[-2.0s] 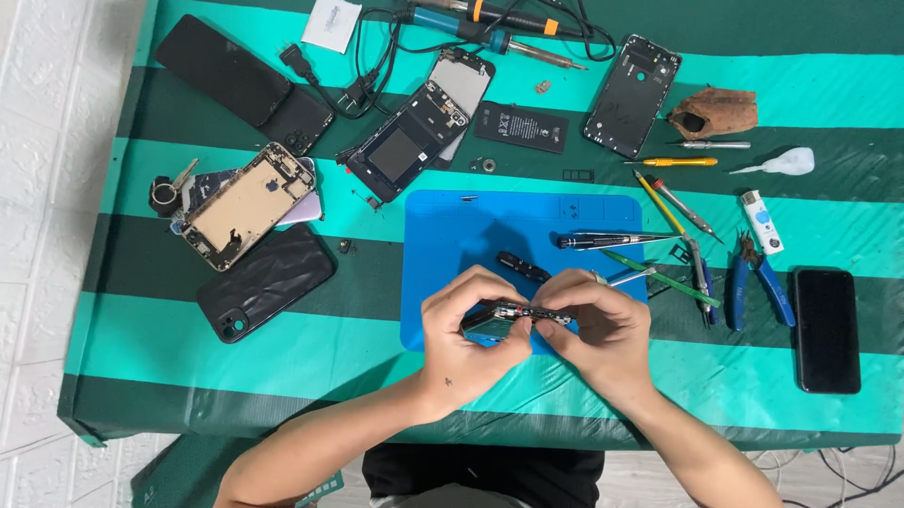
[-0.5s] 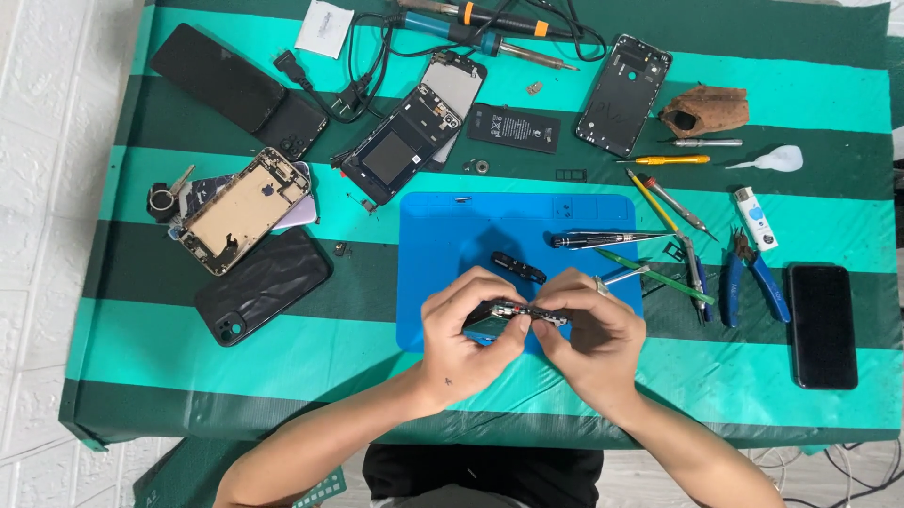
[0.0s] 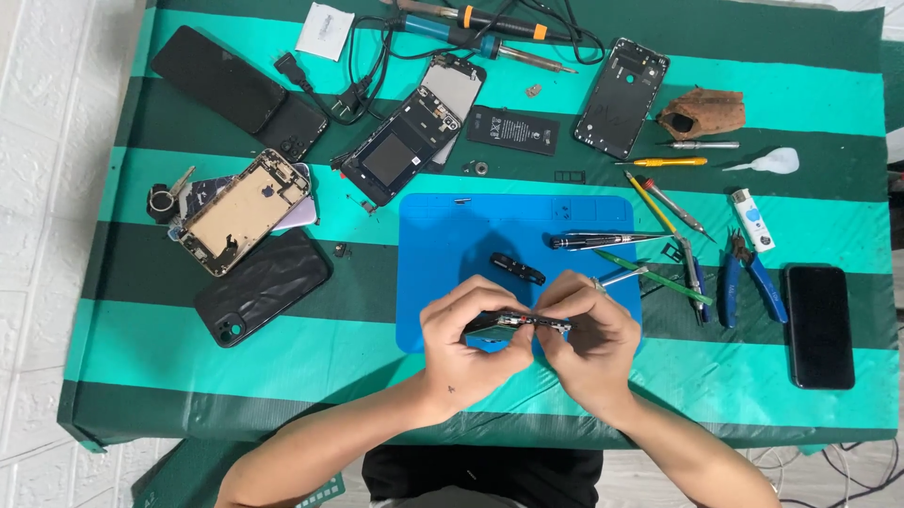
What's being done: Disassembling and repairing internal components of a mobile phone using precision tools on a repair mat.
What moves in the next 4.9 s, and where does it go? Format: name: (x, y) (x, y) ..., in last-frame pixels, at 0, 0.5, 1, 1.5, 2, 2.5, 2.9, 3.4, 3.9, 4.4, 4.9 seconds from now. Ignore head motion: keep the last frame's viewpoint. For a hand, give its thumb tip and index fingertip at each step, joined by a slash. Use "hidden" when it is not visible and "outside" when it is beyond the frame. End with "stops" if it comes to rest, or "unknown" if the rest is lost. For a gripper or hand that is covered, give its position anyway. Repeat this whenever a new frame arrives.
opened phone with exposed battery: (503, 326) (495, 295) (454, 281) (462, 287) (477, 284) (500, 289) (495, 289) (491, 285) (487, 275) (496, 278) (500, 277)
small black phone speaker module: (517, 268) (517, 268) (517, 268) (511, 262) (567, 231) (527, 255) (524, 253) (565, 236) (609, 224) (586, 239) (570, 241)
left hand: (531, 314)/(530, 313) (513, 283)/(505, 268) (454, 239)/(449, 233) (467, 255)/(461, 245) (472, 254)/(474, 242) (492, 270)/(508, 251) (483, 260)/(510, 239) (483, 259)/(500, 231) (473, 248)/(485, 218) (487, 261)/(499, 225) (489, 260)/(499, 220)
right hand: (535, 319)/(538, 320) (569, 294)/(550, 256) (556, 256)/(551, 259) (533, 269)/(531, 276) (588, 252)/(588, 232) (561, 264)/(556, 256) (560, 265)/(557, 254) (588, 254)/(582, 226) (606, 243)/(588, 239) (579, 264)/(613, 203) (599, 247)/(603, 227)

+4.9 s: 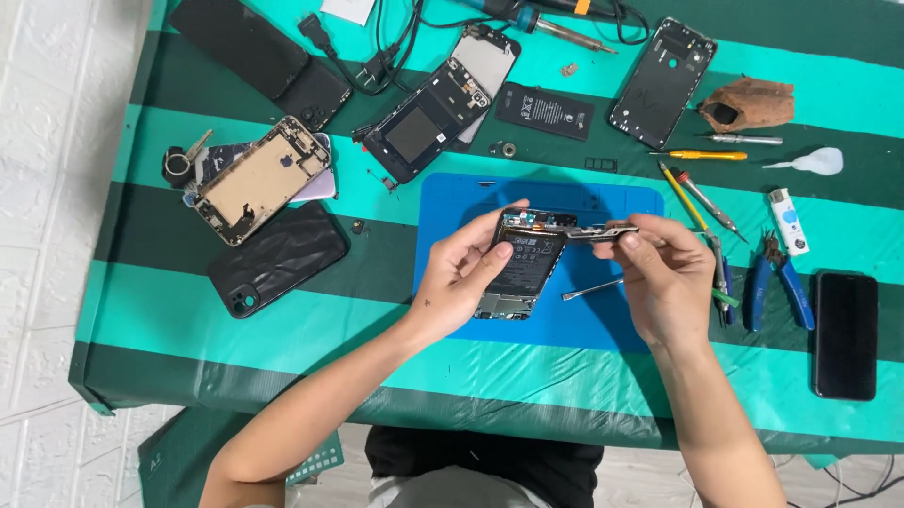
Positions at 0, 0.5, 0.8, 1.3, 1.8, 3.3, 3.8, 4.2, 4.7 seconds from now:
opened phone with exposed battery: (525, 264) (538, 278) (536, 277) (527, 271) (528, 273) (539, 275) (532, 275) (533, 276) (536, 266)
small black phone speaker module: (600, 231) (573, 249) (569, 251) (619, 236) (613, 232) (624, 252) (622, 233) (610, 235) (631, 233)
left hand: (515, 246)/(528, 205) (527, 274)/(543, 232) (524, 273)/(541, 231) (516, 260)/(531, 220) (517, 260)/(532, 223) (522, 268)/(543, 229) (516, 259)/(535, 221) (519, 263)/(539, 228) (509, 265)/(533, 238)
right hand: (627, 239)/(633, 219) (597, 263)/(614, 245) (594, 262)/(609, 244) (618, 252)/(622, 249) (598, 263)/(643, 189) (623, 261)/(639, 250) (616, 249)/(639, 221) (611, 247)/(666, 204) (621, 243)/(654, 241)

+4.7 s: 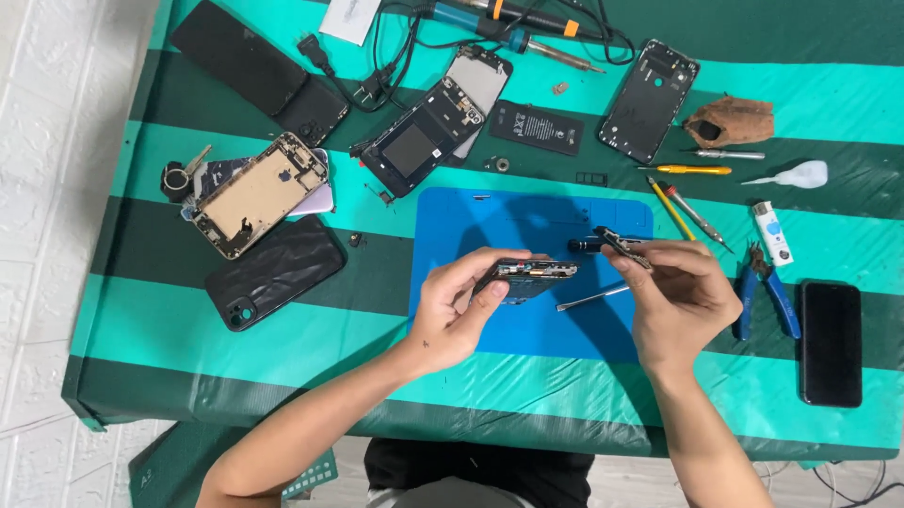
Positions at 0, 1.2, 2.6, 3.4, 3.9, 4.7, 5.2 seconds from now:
opened phone with exposed battery: (530, 279) (511, 277) (535, 299) (533, 292) (527, 288) (534, 297) (529, 299)
small black phone speaker module: (621, 247) (628, 210) (566, 268) (622, 235) (603, 233) (554, 263) (549, 267)
left hand: (503, 279)/(527, 253) (491, 257)/(502, 218) (520, 288)/(538, 248) (517, 281)/(535, 241) (514, 276)/(530, 234) (517, 282)/(536, 249) (507, 274)/(531, 259)
right hand: (612, 257)/(644, 254) (649, 242)/(657, 223) (586, 284)/(600, 270) (646, 256)/(653, 241) (630, 256)/(636, 243) (585, 272)/(595, 262) (580, 275)/(590, 268)

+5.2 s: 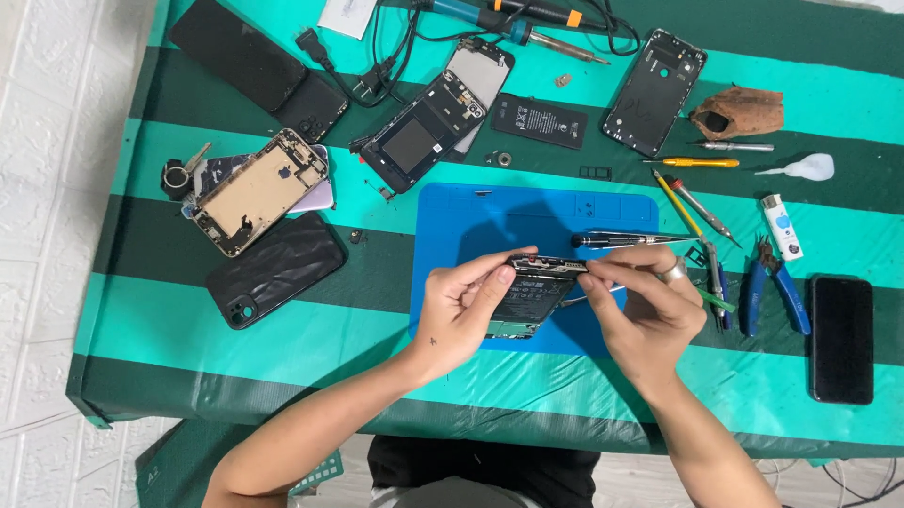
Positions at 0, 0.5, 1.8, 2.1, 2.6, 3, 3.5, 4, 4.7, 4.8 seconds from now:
opened phone with exposed battery: (531, 296) (542, 294) (528, 295) (532, 277) (536, 260) (541, 263) (541, 252) (495, 280) stops
small black phone speaker module: (551, 264) (556, 293) (545, 282) (547, 262) (546, 257) (549, 272) (549, 281) (579, 237) (564, 260) (565, 251)
left hand: (508, 271)/(532, 256) (506, 284)/(539, 281) (516, 276)/(542, 268) (505, 259)/(534, 254) (509, 276)/(534, 224) (508, 276)/(537, 226) (504, 261)/(524, 220) (495, 251)/(521, 225) (492, 309)/(522, 250) (490, 309)/(525, 253)
right hand: (583, 271)/(593, 264) (581, 303)/(587, 289) (551, 309)/(563, 303) (550, 290)/(562, 282) (558, 274)/(578, 262) (565, 277)/(596, 260) (570, 277)/(580, 277) (592, 255)/(589, 242) (587, 261)/(582, 252) (593, 252)/(578, 245)

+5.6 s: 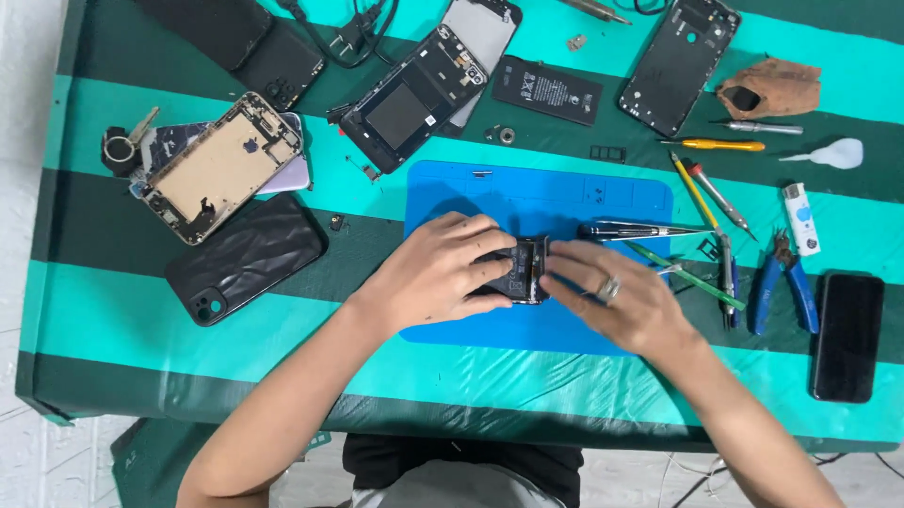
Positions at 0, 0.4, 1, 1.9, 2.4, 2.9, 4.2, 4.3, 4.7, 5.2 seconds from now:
opened phone with exposed battery: (489, 270) (490, 271) (494, 268) (493, 270) (492, 259) (470, 267) stops
thin silver metal pry tool: (600, 293) (600, 293) (600, 293) (600, 293) (593, 287) (583, 461) hidden hidden hidden hidden
left hand: (515, 297)/(503, 268) (514, 298)/(505, 271) (514, 294)/(503, 272) (515, 296)/(514, 268) (527, 299)/(561, 281) (531, 309)/(544, 275) (550, 308)/(555, 284) stops
right hand: (551, 287)/(545, 294) (546, 305)/(543, 296) (548, 301)/(542, 277) (540, 298)/(532, 277) (625, 284)/(622, 286) (627, 478)/(604, 455) (747, 340)/(742, 334) (723, 331)/(725, 329) (660, 422)/(650, 439) (621, 459)/(613, 457)

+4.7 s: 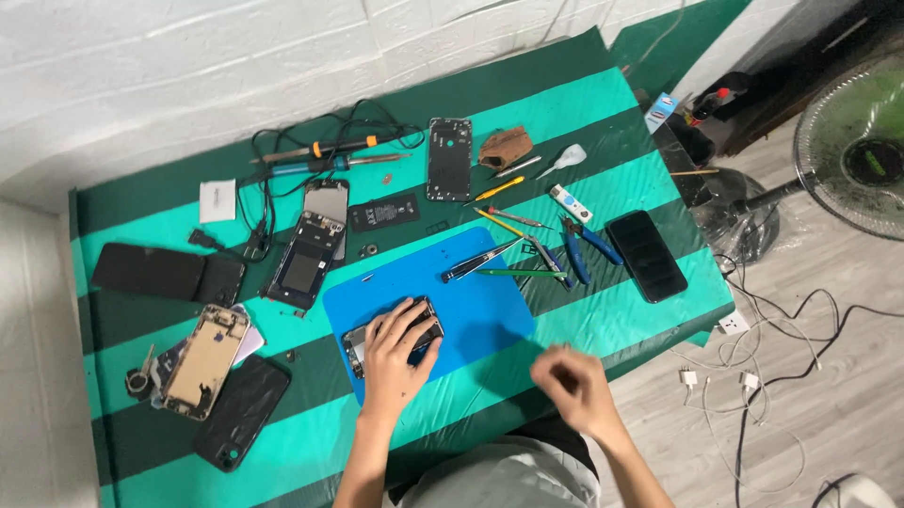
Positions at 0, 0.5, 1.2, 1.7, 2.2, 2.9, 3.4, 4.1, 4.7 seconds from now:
left hand: (439, 337)/(437, 319) (441, 338)/(440, 320) (436, 336)/(434, 320) (433, 336)/(434, 315) (431, 338)/(432, 317) (434, 341)/(416, 300) (426, 344)/(418, 303) (433, 339)/(414, 310) (424, 345)/(407, 310)
right hand: (534, 369)/(537, 384) (609, 424)/(604, 427) (568, 404)/(566, 406) unknown

